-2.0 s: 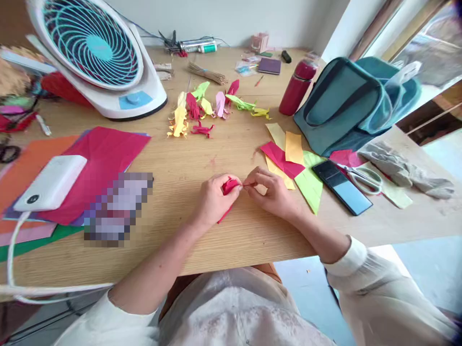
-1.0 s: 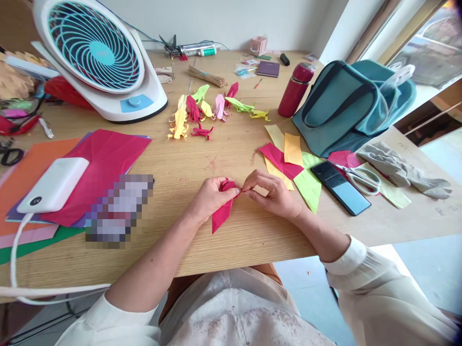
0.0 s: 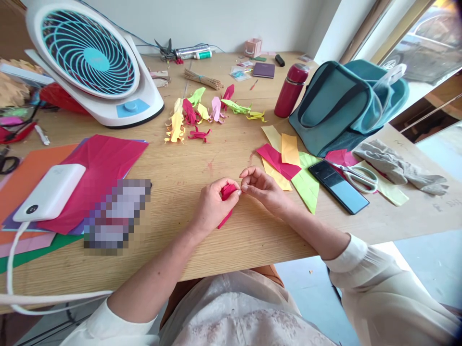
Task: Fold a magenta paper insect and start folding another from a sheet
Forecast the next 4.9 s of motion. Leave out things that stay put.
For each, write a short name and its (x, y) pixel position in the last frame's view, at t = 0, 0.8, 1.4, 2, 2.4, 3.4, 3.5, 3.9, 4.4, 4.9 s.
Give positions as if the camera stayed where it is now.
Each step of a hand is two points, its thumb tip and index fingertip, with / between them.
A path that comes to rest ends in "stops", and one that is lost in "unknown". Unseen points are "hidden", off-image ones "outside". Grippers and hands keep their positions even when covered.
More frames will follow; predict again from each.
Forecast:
magenta folded paper insect: (227, 196) (229, 203) (226, 200) (235, 187) (235, 187) (231, 181) (226, 177) (227, 170) stops
left hand: (238, 192)/(239, 194) (240, 186)/(237, 189) (234, 179)/(230, 183) (236, 179)/(230, 183) (239, 182)/(233, 184) (236, 181)/(227, 182) (232, 178)/(222, 179) (230, 174)/(224, 177) (236, 178)/(230, 182) (235, 177)/(229, 181)
right hand: (242, 187)/(243, 178) (241, 184)/(241, 176) (237, 182)/(235, 178) (232, 185)/(245, 195) (235, 183)/(242, 191) (238, 183)/(243, 191) (236, 186)/(242, 192) (232, 196)/(240, 198) (231, 194)/(238, 195) (232, 191)/(239, 192)

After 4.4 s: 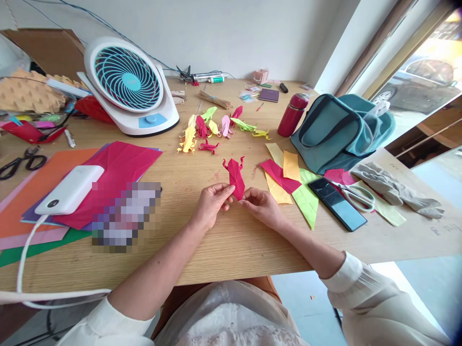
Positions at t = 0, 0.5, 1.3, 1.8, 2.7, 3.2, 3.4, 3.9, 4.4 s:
magenta folded paper insect: (236, 179) (236, 178) (243, 193) (242, 197) (239, 197) (242, 195) stops
left hand: (242, 187)/(235, 191) (240, 186)/(234, 190) (244, 190)/(239, 201) (240, 195)/(236, 201) (235, 193)/(232, 198) (236, 192)/(236, 197) (234, 193)/(232, 200) (238, 191)/(236, 196) (242, 194)/(234, 197)
right hand: (236, 203)/(242, 204) (237, 199)/(243, 201) (248, 191)/(245, 193) (243, 195)/(243, 195) (242, 198)/(244, 198) (243, 197)/(248, 199) (241, 199)/(245, 200) (241, 196)/(246, 199) (244, 189)/(248, 197)

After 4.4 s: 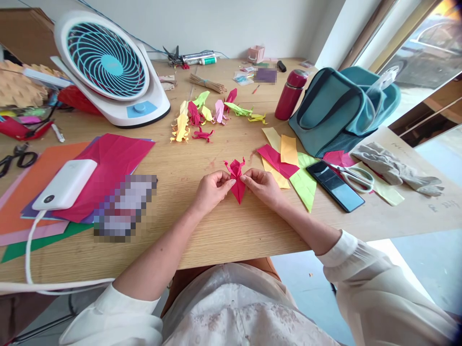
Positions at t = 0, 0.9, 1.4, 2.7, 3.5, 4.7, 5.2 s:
magenta folded paper insect: (238, 181) (227, 173) (227, 170) stops
left hand: (238, 181)/(230, 185) (229, 174)/(220, 179) (230, 172)/(221, 179) stops
right hand: (239, 175)/(244, 184) (238, 192)/(233, 195) (234, 189)/(237, 190) (233, 188)/(242, 177) (232, 191)/(238, 172) (233, 187)/(235, 199) (233, 188)/(239, 199)

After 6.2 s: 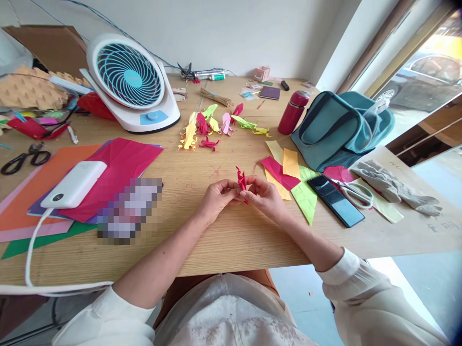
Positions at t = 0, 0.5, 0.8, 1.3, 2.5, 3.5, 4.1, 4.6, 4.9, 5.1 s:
magenta folded paper insect: (243, 185) (246, 187) (245, 189) (243, 190) (244, 191) (248, 188) (249, 191) (255, 181) (255, 183) (254, 185)
magenta folded paper insect: (209, 144) (209, 144) (209, 144) (209, 144) (209, 144) (211, 144) (214, 152) (235, 182) stops
left hand: (248, 190)/(239, 192) (234, 182)/(232, 177) (236, 186)/(235, 179) (235, 188)/(237, 181) (238, 188)/(236, 182) (211, 152)/(213, 146) (213, 155)/(215, 154) (237, 186)/(237, 182) (233, 187)/(236, 180) (230, 187)/(236, 183)
right hand: (239, 193)/(240, 184) (244, 191)/(242, 182) (243, 192)/(241, 186) (242, 195)/(240, 187) (241, 194)/(236, 186) (244, 193)/(240, 186) (245, 194)/(240, 187) (253, 184)/(250, 177) (251, 187)/(248, 180) (250, 189)/(246, 181)

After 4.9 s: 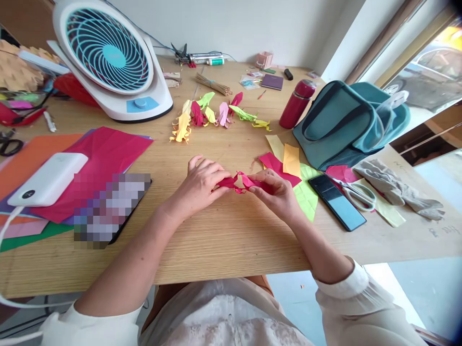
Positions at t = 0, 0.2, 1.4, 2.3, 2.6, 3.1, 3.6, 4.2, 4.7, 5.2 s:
magenta folded paper insect: (253, 183) (252, 185) (250, 189) (251, 190) (253, 190) (254, 189) (252, 191) stops
left hand: (229, 186)/(233, 178) (226, 186)/(232, 182) (230, 186)/(232, 184) (234, 186)/(235, 183) (233, 186)/(235, 182) (229, 183)/(235, 178) (228, 183)/(236, 180) (228, 185)/(237, 181) (230, 187)/(238, 182) (230, 190)/(240, 186)
right hand: (248, 187)/(246, 179) (247, 190)/(243, 181) (246, 189)/(241, 185) (242, 192)/(240, 183) (244, 191)/(241, 181) (245, 191)/(242, 185) (246, 191)/(241, 185) (243, 194)/(238, 187) stops

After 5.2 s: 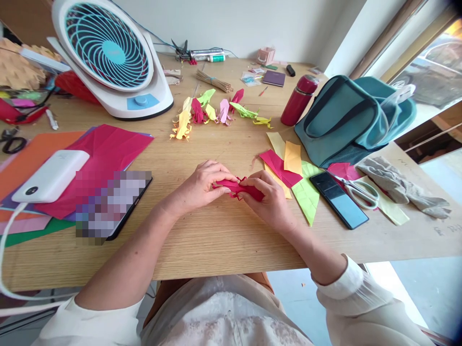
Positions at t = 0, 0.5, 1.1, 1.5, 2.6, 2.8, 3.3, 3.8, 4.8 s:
magenta folded paper insect: (249, 190) (252, 189) (255, 186) (255, 187) (255, 186) (255, 185) (257, 183) (257, 185) (260, 177)
left hand: (230, 188)/(240, 184) (232, 186)/(241, 182) (234, 185)/(243, 179) (234, 186)/(243, 179) (231, 182)/(242, 176) (230, 181)/(242, 177) (234, 185)/(242, 178) (233, 184)/(242, 178) (231, 181)/(237, 172)
right hand: (241, 191)/(239, 186) (243, 193)/(242, 182) (245, 191)/(246, 182) (245, 190)/(245, 181) (249, 182)/(254, 184) (250, 183)/(253, 186) (251, 180)/(253, 183) (251, 182)/(254, 182) (254, 179)/(252, 180)

